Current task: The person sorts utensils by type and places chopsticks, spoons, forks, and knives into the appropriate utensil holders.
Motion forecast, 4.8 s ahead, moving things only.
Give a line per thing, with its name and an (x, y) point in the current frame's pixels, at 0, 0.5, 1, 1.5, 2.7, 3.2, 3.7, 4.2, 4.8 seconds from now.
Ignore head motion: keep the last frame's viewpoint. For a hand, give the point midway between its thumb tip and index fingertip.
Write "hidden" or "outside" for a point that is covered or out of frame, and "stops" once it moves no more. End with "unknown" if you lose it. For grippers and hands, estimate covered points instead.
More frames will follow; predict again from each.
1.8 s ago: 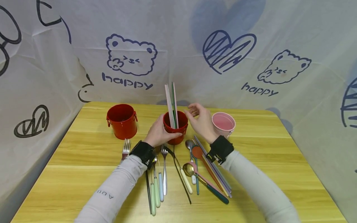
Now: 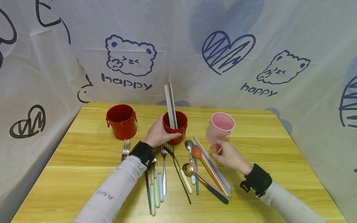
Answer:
pale green straw: (212, 162) (212, 162) (212, 162) (213, 163) (213, 163) (213, 159) (211, 152) (205, 141) (195, 118)
right hand: (209, 150) (211, 159) (210, 162) (211, 162) (211, 163) (210, 159) (209, 154) (205, 145) (194, 124)

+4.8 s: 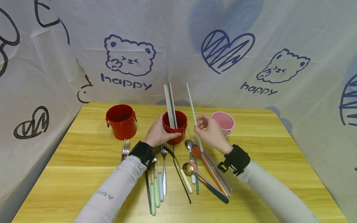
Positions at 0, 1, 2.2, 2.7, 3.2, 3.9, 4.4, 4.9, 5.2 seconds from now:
pale green straw: (195, 118) (187, 91) (174, 105) stops
right hand: (194, 124) (183, 101) (188, 115) (197, 127) (204, 140) (210, 151) (209, 157) stops

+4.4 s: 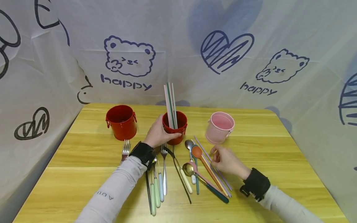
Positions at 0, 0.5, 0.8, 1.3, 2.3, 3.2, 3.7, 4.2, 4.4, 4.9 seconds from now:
purple straw: (213, 164) (212, 164) (213, 163) (215, 162) (215, 154) (203, 131) (194, 105) (188, 98) (184, 104) (176, 105)
right hand: (209, 157) (208, 158) (209, 158) (210, 160) (208, 151) (198, 128) (189, 106) (184, 92) (181, 95) (181, 108)

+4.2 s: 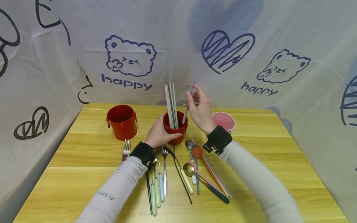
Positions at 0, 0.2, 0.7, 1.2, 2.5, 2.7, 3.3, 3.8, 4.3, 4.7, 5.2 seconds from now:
purple straw: (189, 98) (185, 104) (177, 105) stops
orange spoon: (209, 168) (209, 168) (209, 168) (209, 168) (209, 168) (209, 168) (212, 167) (213, 166) (215, 165) (219, 155) (227, 130)
right hand: (185, 92) (181, 95) (182, 108) (186, 116) (203, 154) (203, 157) (206, 158) (206, 157) (208, 157) (213, 148) (222, 125)

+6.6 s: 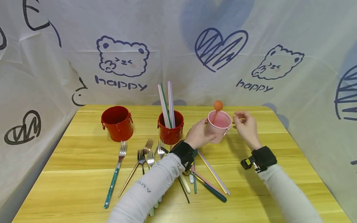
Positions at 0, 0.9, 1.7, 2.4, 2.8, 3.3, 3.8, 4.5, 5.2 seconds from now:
gold spoon with dark green handle: (204, 183) (204, 183) (204, 183) (204, 183) (205, 182) (208, 178) (215, 173) (235, 133) (245, 102)
left hand: (210, 126) (203, 131) (187, 147) (188, 148) (188, 148) (190, 145) (195, 139) (208, 126) (213, 120)
right hand: (230, 115) (228, 127) (198, 170) (198, 177) (199, 176) (201, 172) (209, 166) (229, 131) (238, 102)

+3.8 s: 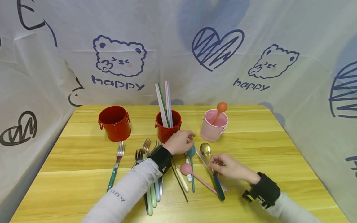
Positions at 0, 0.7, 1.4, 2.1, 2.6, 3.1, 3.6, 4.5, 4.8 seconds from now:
gold spoon with dark green handle: (213, 171) (232, 132) (241, 100) (220, 113) (213, 117) stops
left hand: (193, 138) (206, 125) (210, 119) (208, 120) (202, 125) (196, 137) (181, 146) (177, 148) (176, 146)
right hand: (207, 164) (226, 129) (235, 101) (220, 113) (220, 124) (206, 146) (201, 155) (203, 156) (204, 157)

